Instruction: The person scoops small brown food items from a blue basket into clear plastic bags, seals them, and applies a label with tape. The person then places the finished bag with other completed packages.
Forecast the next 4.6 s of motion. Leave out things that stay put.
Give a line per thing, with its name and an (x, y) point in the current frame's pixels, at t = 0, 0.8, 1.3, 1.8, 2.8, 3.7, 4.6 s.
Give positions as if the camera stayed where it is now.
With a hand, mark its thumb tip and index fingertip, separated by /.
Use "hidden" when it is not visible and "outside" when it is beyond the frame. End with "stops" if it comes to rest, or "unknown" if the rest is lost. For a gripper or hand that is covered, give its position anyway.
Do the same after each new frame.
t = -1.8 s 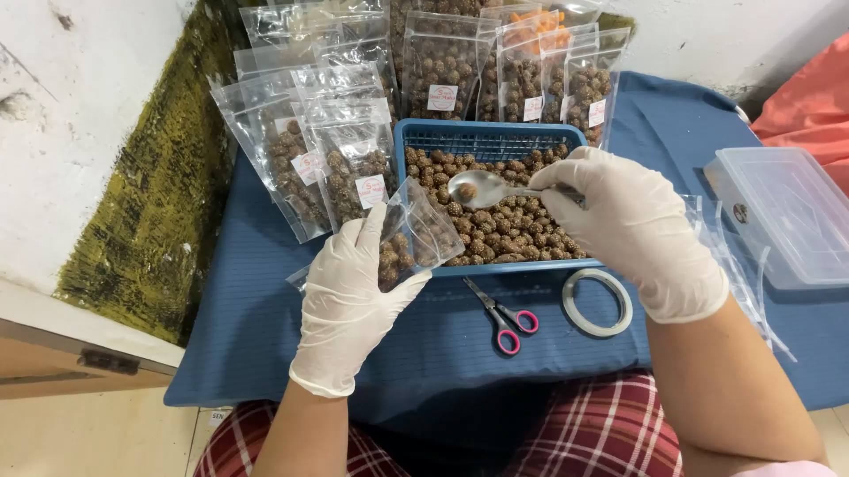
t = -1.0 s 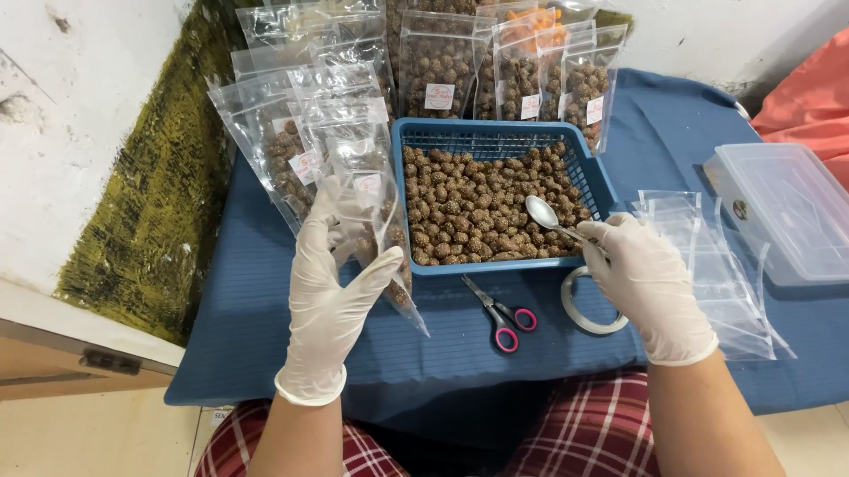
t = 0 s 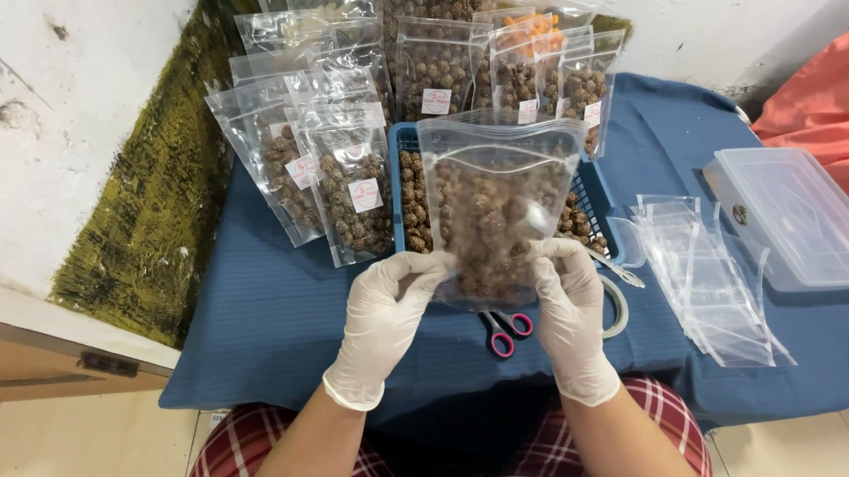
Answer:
clear zip bag of brown snack balls: (494, 212) (476, 223) (453, 199) (370, 224) (367, 244) (385, 250) (385, 253)
metal spoon: (586, 250) (586, 250) (586, 250) (586, 250) (565, 236) (511, 215) (486, 181)
left hand: (450, 273)/(452, 261) (485, 294)/(465, 247) (459, 286)/(443, 234) (422, 272)/(414, 219) (400, 291)/(357, 191) (403, 293)/(373, 211) (401, 291)/(375, 212)
right hand: (538, 257)/(536, 256) (518, 272)/(514, 268) (495, 282)/(497, 268) (469, 287)/(459, 290) (575, 243)/(583, 249) (529, 214)/(516, 215) (521, 180)/(501, 180)

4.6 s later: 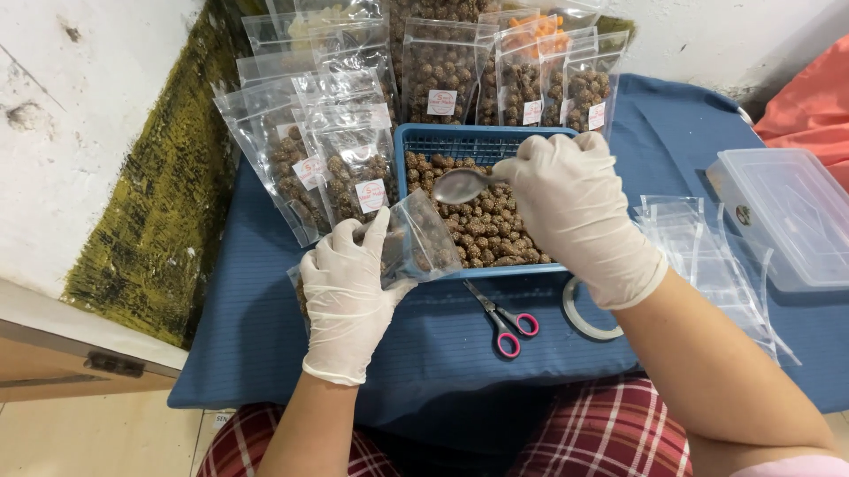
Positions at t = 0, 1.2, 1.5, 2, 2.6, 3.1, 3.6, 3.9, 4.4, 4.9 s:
clear zip bag of brown snack balls: (391, 252) (390, 251) (389, 251) (389, 250) (391, 251) (392, 250) (391, 251) (393, 252) (363, 240) (394, 284)
metal spoon: (494, 180) (513, 205) (502, 202) (499, 207) (468, 195) (529, 192) (523, 199) (477, 213) (575, 217) (575, 234)
left hand: (407, 290)/(382, 211) (404, 288)/(382, 213) (404, 286)/(382, 211) (404, 286)/(381, 211) (405, 288)/(382, 213) (406, 289)/(383, 213) (408, 287)/(381, 213) (410, 290)/(383, 213) (402, 292)/(371, 205) (398, 312)/(441, 247)
right hand: (527, 180)/(508, 179) (537, 202)/(520, 203) (520, 190)/(504, 193) (516, 201)/(500, 200) (495, 191)/(497, 193) (546, 191)/(541, 191) (546, 199)/(529, 196) (495, 203)/(481, 208) (607, 219)/(584, 219) (528, 284)/(512, 259)

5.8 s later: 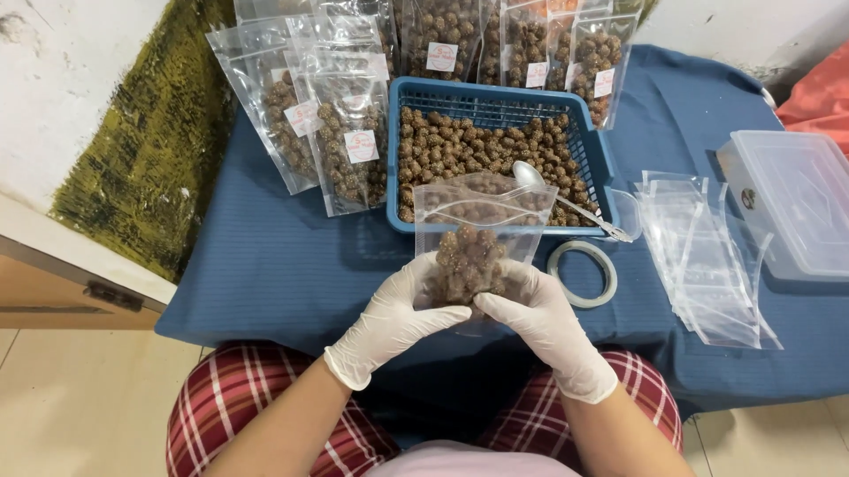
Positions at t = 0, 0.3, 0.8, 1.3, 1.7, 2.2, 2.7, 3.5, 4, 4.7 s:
clear zip bag of brown snack balls: (475, 252) (465, 254) (468, 262) (454, 275) (443, 261) (448, 279) (454, 288) (451, 312) (443, 336) (445, 323)
left hand: (487, 316)/(473, 259) (477, 301)/(463, 262) (469, 307)/(448, 267) (447, 307)/(443, 274) (420, 262)/(425, 215) (441, 269)/(436, 234) (432, 294)/(422, 249) (422, 281)/(423, 271) (427, 269)/(435, 270) (439, 285)/(437, 273)
right hand: (467, 304)/(472, 274) (459, 301)/(460, 275) (450, 310)/(455, 272) (459, 298)/(464, 273) (499, 249)/(479, 249) (433, 299)/(444, 253) (442, 324)/(445, 290) (492, 274)/(492, 264) (486, 310)/(494, 314) (464, 290)/(468, 277)

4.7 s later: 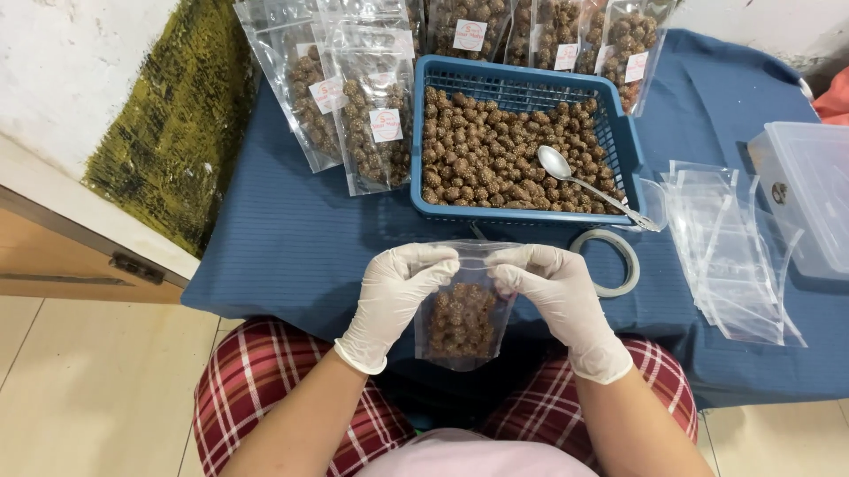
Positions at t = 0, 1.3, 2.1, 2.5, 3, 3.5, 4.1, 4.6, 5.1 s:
clear zip bag of brown snack balls: (464, 303) (478, 314) (471, 317) (467, 347) (480, 335) (404, 275) (400, 281) (379, 277) (362, 249)
left hand: (460, 265)/(458, 254) (472, 285)/(472, 279) (437, 284)/(443, 284) (463, 332)/(456, 317) (477, 315)/(476, 310) (341, 243)/(358, 240) (413, 309)/(406, 299) (376, 331)/(390, 364) (353, 321)/(364, 327)
right hand: (485, 272)/(489, 259) (484, 294)/(493, 280) (499, 265)/(491, 271) (469, 330)/(473, 314) (513, 287)/(503, 290) (460, 343)/(455, 279) (421, 306)/(416, 274) (418, 340)/(395, 290) (416, 287)/(397, 260)

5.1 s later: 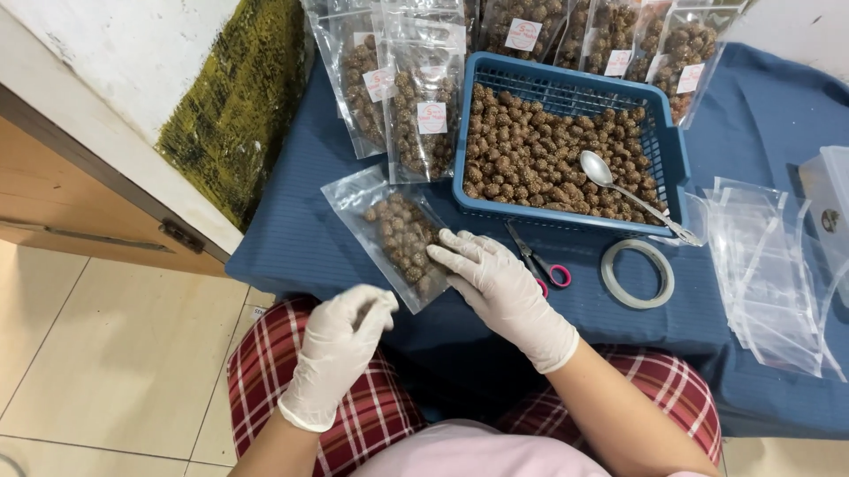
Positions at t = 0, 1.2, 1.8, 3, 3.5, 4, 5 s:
small white label with red writing: hidden hidden (725, 194) (420, 271) (414, 248) (401, 248) (394, 247)
left hand: (387, 302)/(396, 309) (448, 283)/(443, 236) (449, 285)/(442, 237) (422, 272)/(420, 257) (394, 269)/(375, 227) (393, 265)/(382, 232) (398, 256)/(387, 243)
right hand: (449, 276)/(433, 247) (702, 224)/(679, 214) (735, 197)/(742, 181) (417, 253)/(410, 242) (413, 240)/(402, 234) (401, 240)/(396, 228) (412, 279)/(401, 254)

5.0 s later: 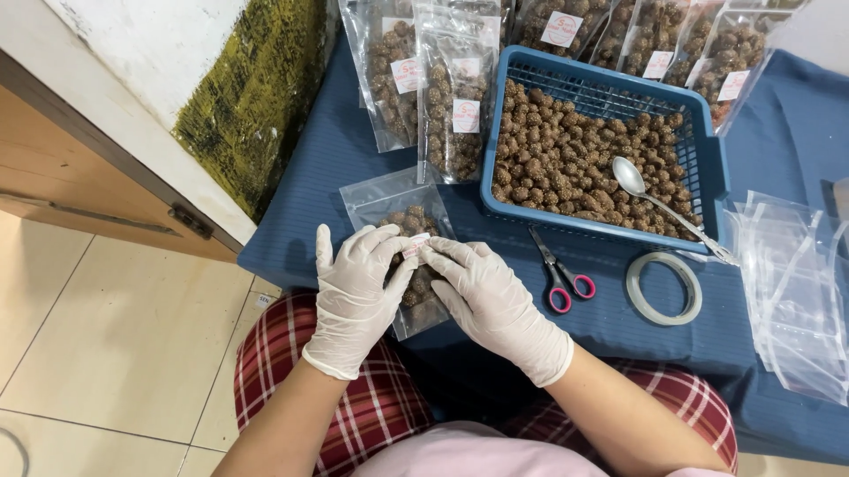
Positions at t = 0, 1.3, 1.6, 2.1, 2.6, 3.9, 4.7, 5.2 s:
roll of clear tape: (663, 289) (666, 302) (625, 304) (579, 290) (550, 278) (485, 257) (485, 234) (474, 228)
left hand: (419, 257)/(409, 243) (551, 369)/(562, 356) (572, 330)/(576, 281) (500, 299)/(496, 224) (442, 307)/(472, 296) (392, 270)/(395, 267) (391, 262)/(384, 267) (398, 260)/(390, 263)
right hand: (434, 282)/(424, 256) (664, 334)/(662, 324) (622, 350)/(621, 335) (604, 293)/(579, 280) (572, 273)/(548, 257) (514, 250)/(506, 280) (508, 226)/(494, 220) (487, 220)/(481, 214)

